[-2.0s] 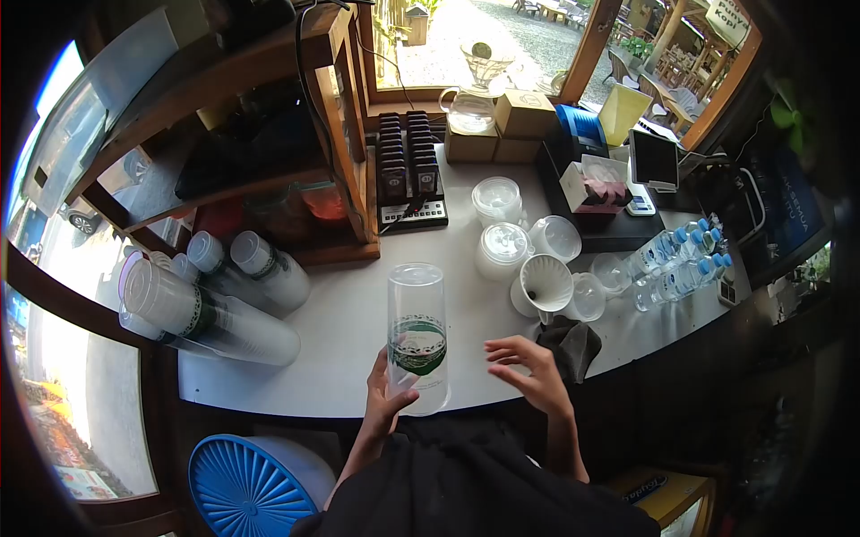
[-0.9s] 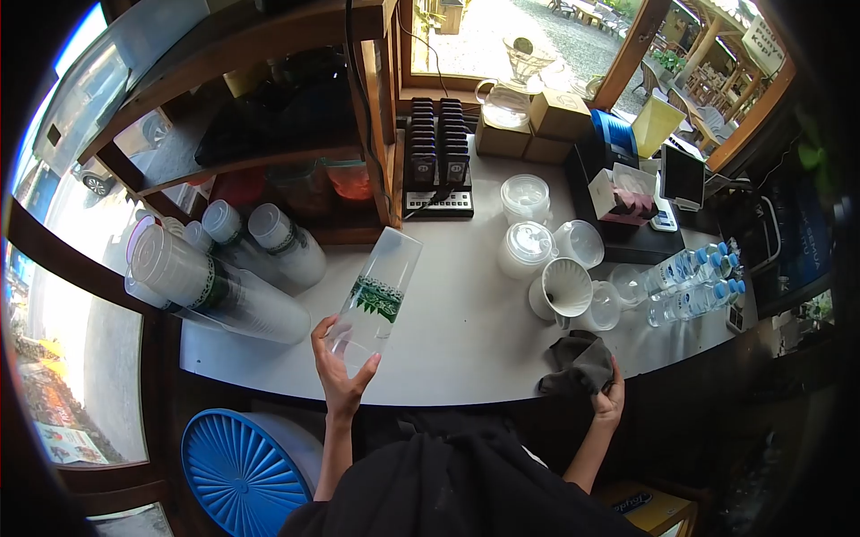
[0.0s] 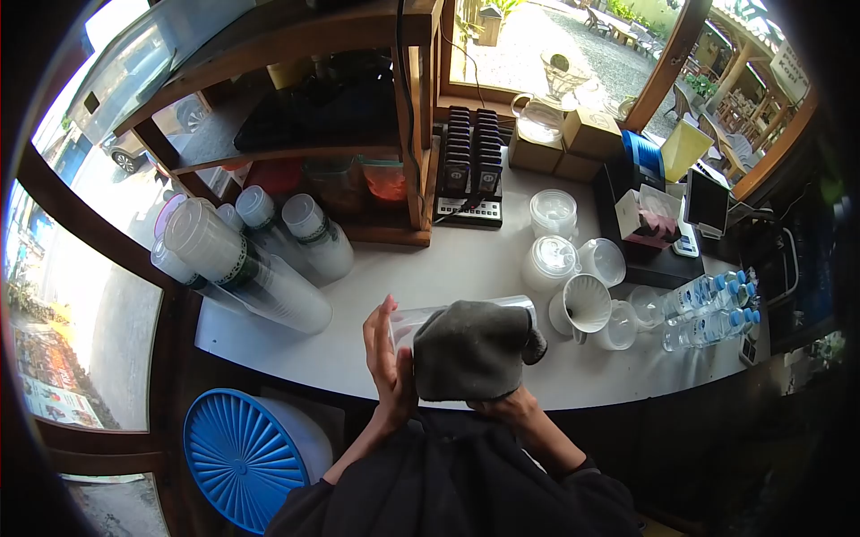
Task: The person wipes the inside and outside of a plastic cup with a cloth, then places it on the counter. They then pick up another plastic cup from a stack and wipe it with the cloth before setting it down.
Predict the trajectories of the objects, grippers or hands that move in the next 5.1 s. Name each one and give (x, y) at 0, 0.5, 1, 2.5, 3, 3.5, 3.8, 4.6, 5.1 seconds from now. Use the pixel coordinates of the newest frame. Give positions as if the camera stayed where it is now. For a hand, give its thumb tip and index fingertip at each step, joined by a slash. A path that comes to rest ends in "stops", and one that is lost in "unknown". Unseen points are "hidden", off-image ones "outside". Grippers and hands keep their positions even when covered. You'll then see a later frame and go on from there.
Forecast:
clear plastic cup with green logo: (464, 326) (431, 321) (424, 312) (416, 337) (414, 332) (411, 336) (410, 348) (428, 353) (416, 339)
dark gray cloth: (473, 349) (427, 326) (425, 324) (483, 304) (460, 345) (424, 325) (436, 348) (456, 344) (482, 328)
left hand: (410, 349)/(384, 297) (354, 328)/(353, 290) (369, 315)/(357, 282) (387, 336)/(372, 301) (387, 329)/(377, 295) (396, 325)/(385, 295) (422, 356)/(411, 316) (429, 368)/(438, 338) (387, 343)/(378, 307)
right hand: (456, 379)/(447, 354) (440, 402)/(427, 384) (421, 417)/(409, 380) (541, 297)/(498, 278) (452, 380)/(457, 344) (409, 361)/(412, 334) (432, 372)/(420, 328) (447, 326)/(434, 335) (476, 314)/(470, 309)

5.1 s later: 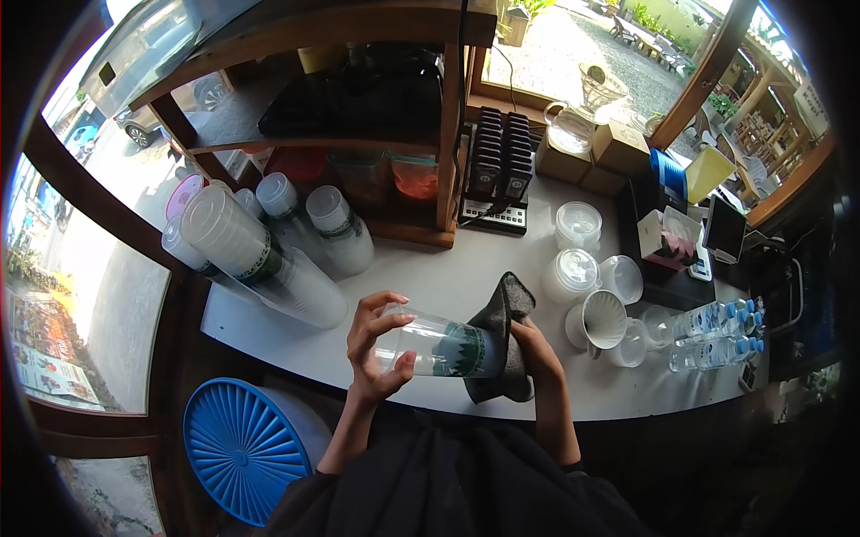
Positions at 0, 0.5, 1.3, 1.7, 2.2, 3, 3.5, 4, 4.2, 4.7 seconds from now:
clear plastic cup with green logo: (441, 346) (439, 340) (456, 340) (460, 339) (474, 322) (492, 298) (473, 291) (454, 311) (462, 309) (408, 338)
dark gray cloth: (505, 338) (497, 345) (520, 338) (517, 328) (472, 349) (482, 326) (476, 357) (477, 364) (472, 360) (461, 338)
left hand: (417, 352)/(411, 315) (361, 319)/(372, 299) (371, 337)/(389, 319) (381, 341)/(389, 316) (412, 354)/(404, 328) (467, 384)/(415, 326) (388, 335)/(419, 312) (440, 338)/(455, 324) (395, 318)/(396, 304) (425, 352)/(389, 306)
right hand: (499, 323)/(492, 317) (519, 342)/(490, 336) (494, 357)/(527, 331) (513, 343)/(529, 325) (469, 355)/(469, 335) (482, 337)/(469, 328) (451, 367)/(463, 328) (454, 382)/(460, 326) (442, 377)/(455, 324) (448, 363)/(453, 339)

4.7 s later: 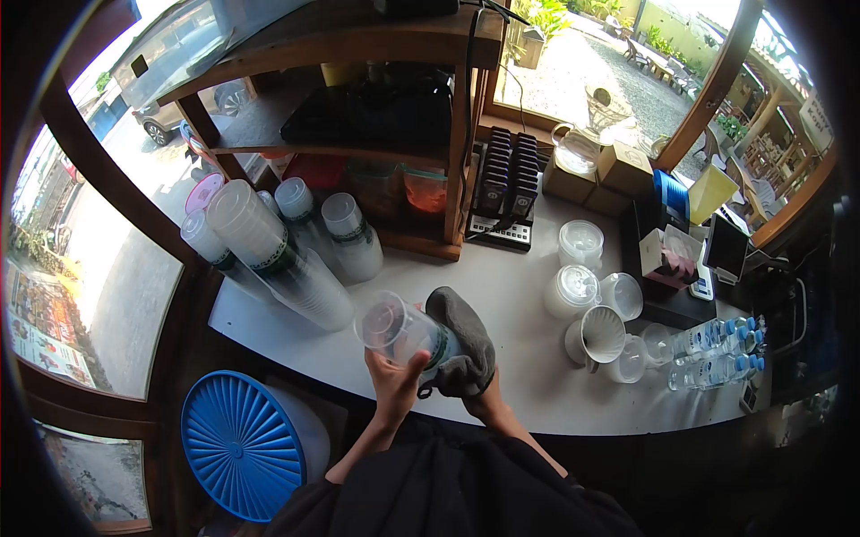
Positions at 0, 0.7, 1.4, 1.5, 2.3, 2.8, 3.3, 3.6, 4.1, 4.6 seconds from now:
clear plastic cup with green logo: (410, 338) (429, 352) (443, 330) (429, 326) (413, 357) (424, 368) (437, 367) (408, 372) (393, 371) (393, 371)
dark gray cloth: (461, 344) (462, 339) (475, 337) (462, 359) (455, 362) (464, 374) (465, 349) (464, 348) (453, 373) (453, 379)
left hand: (424, 348)/(393, 305) (459, 377)/(406, 304) (460, 359)/(391, 299) (434, 345)/(394, 296) (433, 385)/(410, 318) (438, 397)/(432, 334) (464, 395)/(437, 333) (428, 432)/(404, 351) (360, 410)/(378, 326) (369, 402)/(391, 324)
right hand: (447, 366)/(453, 344) (453, 366)/(445, 343) (444, 372)/(450, 328) (436, 376)/(438, 343) (433, 394)/(443, 340) (453, 407)/(443, 351) (435, 407)/(444, 353) (432, 388)/(445, 348) (442, 414)/(440, 344) (439, 412)/(430, 353)

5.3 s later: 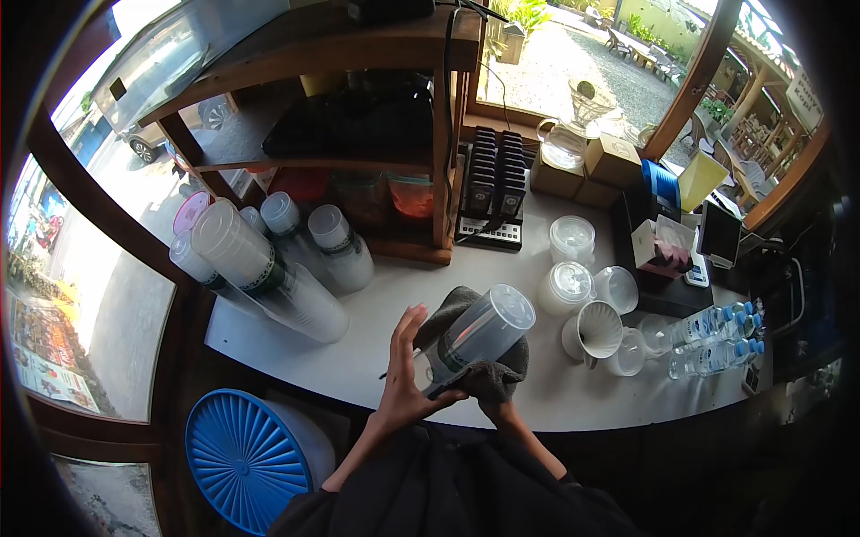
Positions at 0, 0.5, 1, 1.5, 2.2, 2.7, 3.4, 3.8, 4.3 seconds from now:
clear plastic cup with green logo: (470, 342) (470, 346) (480, 353) (467, 366) (453, 362) (462, 344) (467, 376) (468, 353) (483, 335)
dark gray cloth: (481, 352) (495, 351) (517, 321) (521, 339) (496, 334) (483, 346) (474, 356) (518, 323) (487, 331)
left hand: (471, 397)/(419, 311) (458, 374)/(440, 321) (472, 392)/(458, 333) (468, 401)/(456, 338) (455, 398)/(439, 340) (470, 387)/(438, 325) (452, 393)/(435, 345) (477, 387)/(435, 328) (456, 370)/(435, 328)
right hand: (455, 383)/(463, 353) (472, 361)/(477, 342) (508, 344)/(509, 326) (483, 366)/(495, 336) (476, 362)/(487, 336) (475, 357)/(471, 345) (480, 369)/(480, 339) (499, 330)/(496, 318) (515, 329)/(493, 319)

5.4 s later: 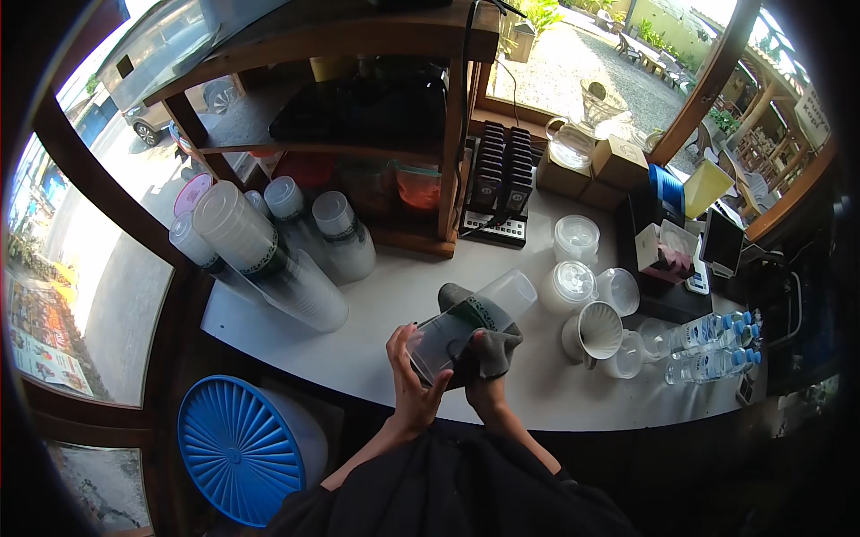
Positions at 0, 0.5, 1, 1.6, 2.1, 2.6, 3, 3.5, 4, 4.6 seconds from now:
clear plastic cup with green logo: (470, 324) (452, 337) (474, 354) (477, 273) (477, 252) (485, 233) stops
dark gray cloth: (481, 338) (521, 316) (527, 325) (609, 342) (606, 360) (604, 372) (610, 364) (585, 365) (584, 365) (578, 356)
clear plastic cup with green logo: (243, 235) (243, 235) (243, 235) (243, 235) (243, 235) (243, 235) (243, 235) (243, 239) (222, 222) (134, 266)
left hand: (452, 373)/(402, 325) (422, 376)/(390, 329) (453, 402)/(443, 351) (481, 307)/(455, 267) (484, 291)/(450, 248) (480, 276)/(455, 244) (411, 269)/(375, 254) (298, 273)/(238, 261) (276, 258)/(215, 246) (195, 313)/(144, 253)
right hand: (483, 330)/(477, 330) (516, 322)/(515, 315) (529, 333)/(533, 325) (643, 383)/(637, 352) (637, 400)/(631, 375) (630, 384)/(623, 359) (629, 378)/(622, 353) (612, 379)/(603, 355) (608, 382)/(601, 358) (601, 382)/(596, 358)

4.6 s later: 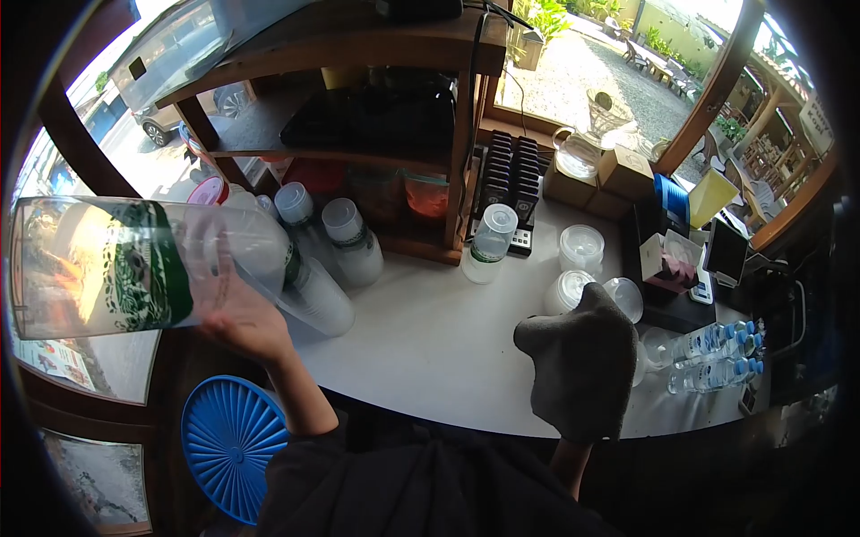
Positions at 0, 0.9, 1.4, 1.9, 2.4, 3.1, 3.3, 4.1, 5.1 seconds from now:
dark gray cloth: (580, 364) (483, 363) (532, 341) (525, 337) (481, 350) (467, 354) (459, 347) (444, 362) (468, 387)
clear plastic cup with green logo: (148, 266) (473, 327) (483, 339) (465, 341) (452, 347) (449, 339) (459, 341) (434, 354) (438, 365)
left hand: (208, 314)/(157, 253) (467, 376)/(454, 330) (444, 369)/(419, 327) (406, 339)/(395, 309) (430, 356)/(410, 314) (412, 331)/(408, 305) (437, 344)/(427, 315) (432, 347)/(425, 318) (437, 357)/(442, 331)
right hand: (603, 390)/(598, 366) (466, 375)/(480, 345) (534, 338)/(534, 324) (513, 334)/(520, 324) (453, 370)/(459, 342) (434, 394)/(424, 360) (439, 380)/(444, 322) (445, 390)/(448, 334) (467, 394)/(449, 359)

